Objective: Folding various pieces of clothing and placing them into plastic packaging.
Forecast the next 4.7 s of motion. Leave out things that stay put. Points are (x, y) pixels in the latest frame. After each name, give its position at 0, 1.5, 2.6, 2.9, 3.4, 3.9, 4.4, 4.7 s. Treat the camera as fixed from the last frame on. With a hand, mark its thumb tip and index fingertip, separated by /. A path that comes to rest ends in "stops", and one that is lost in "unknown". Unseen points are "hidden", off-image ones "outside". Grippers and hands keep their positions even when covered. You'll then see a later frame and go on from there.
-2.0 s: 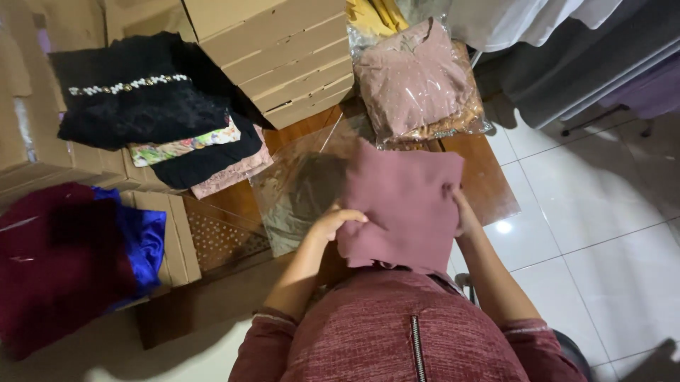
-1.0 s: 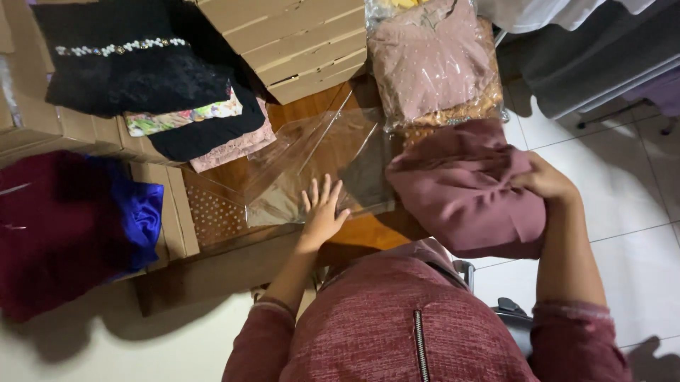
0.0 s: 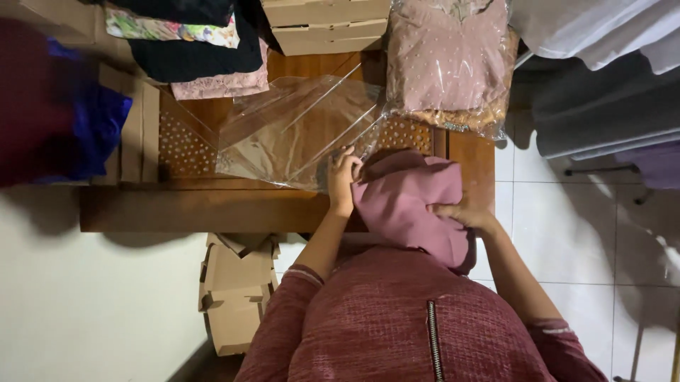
folded mauve garment: (412, 204) (365, 175) (372, 169) (366, 168) (366, 178) (375, 171) (367, 165) (368, 159)
clear plastic bag: (297, 135) (258, 131) (256, 132) (253, 129) (257, 135) (265, 132) (267, 131) (274, 125)
left hand: (354, 164)/(356, 162) (312, 188)/(315, 155) (326, 186)/(317, 144) (326, 181)/(330, 138) (322, 166)/(315, 138) (336, 168)/(333, 143) (334, 166)/(336, 143) (338, 163)/(340, 137)
right hand: (432, 211)/(431, 203) (387, 179)/(386, 168) (355, 155)/(358, 132) (346, 142)/(349, 135) (336, 140)/(350, 135) (392, 180)/(409, 168) (366, 178)/(373, 167) (370, 175)/(376, 158)

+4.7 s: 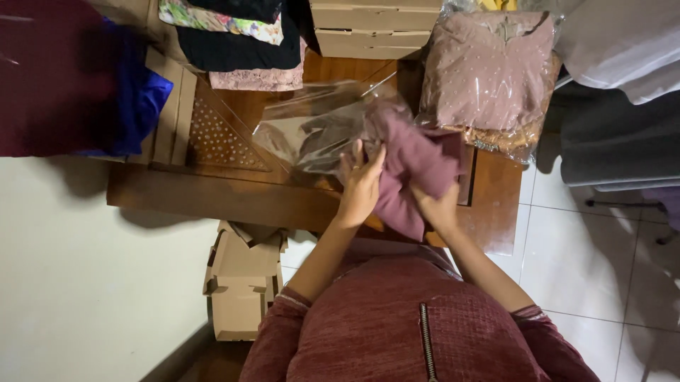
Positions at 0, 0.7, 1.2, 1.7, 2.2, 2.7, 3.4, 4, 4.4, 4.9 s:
folded mauve garment: (409, 168) (414, 142) (396, 133) (371, 133) (364, 142) (378, 153) (349, 139) (358, 138) (382, 149) (400, 165)
clear plastic bag: (331, 129) (379, 123) (372, 129) (374, 144) (370, 151) (387, 156) (361, 148) (367, 143) (390, 152) (401, 163)
left hand: (378, 170)/(383, 145) (421, 166)/(443, 145) (427, 174)/(452, 161) (456, 177)/(470, 180) (455, 220)/(483, 218) (342, 135)/(318, 117) (390, 187)/(385, 142) (368, 145)/(361, 108) (393, 152)/(375, 118) (426, 112)/(417, 110)
right hand: (410, 183)/(417, 168) (439, 162)/(451, 144) (427, 156)/(428, 154) (402, 151)/(404, 142) (385, 150)/(394, 148) (398, 167)/(402, 156) (378, 141)/(378, 127) (415, 225)/(411, 197) (470, 186)/(476, 182) (456, 182)/(451, 182)

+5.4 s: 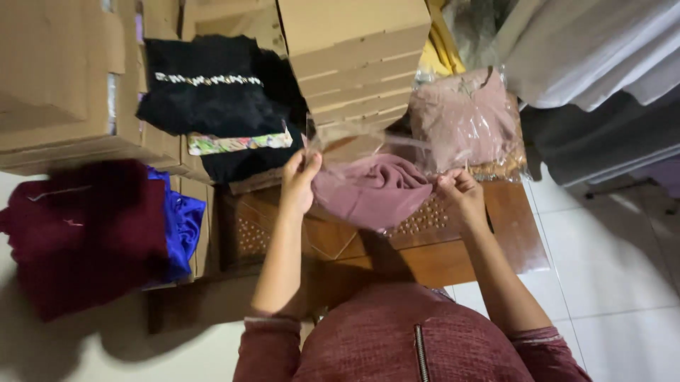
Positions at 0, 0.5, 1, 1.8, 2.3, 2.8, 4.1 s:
folded mauve garment: (372, 191) (353, 184) (364, 194) (366, 203) (370, 205) (371, 203) (350, 186)
clear plastic bag: (372, 180) (355, 176) (363, 180) (365, 189) (369, 198) (371, 198) (350, 189)
left hand: (319, 155)/(320, 157) (290, 163)/(292, 162) (287, 161)/(289, 164) (294, 179)/(309, 168) (305, 193)/(313, 180) (335, 211)/(327, 197) (358, 239)/(339, 193)
right hand: (442, 178)/(442, 179) (431, 162)/(432, 160) (431, 147)/(433, 149) (429, 157)/(432, 154) (432, 180)/(418, 170) (405, 208)/(406, 189) (372, 234)/(364, 207)

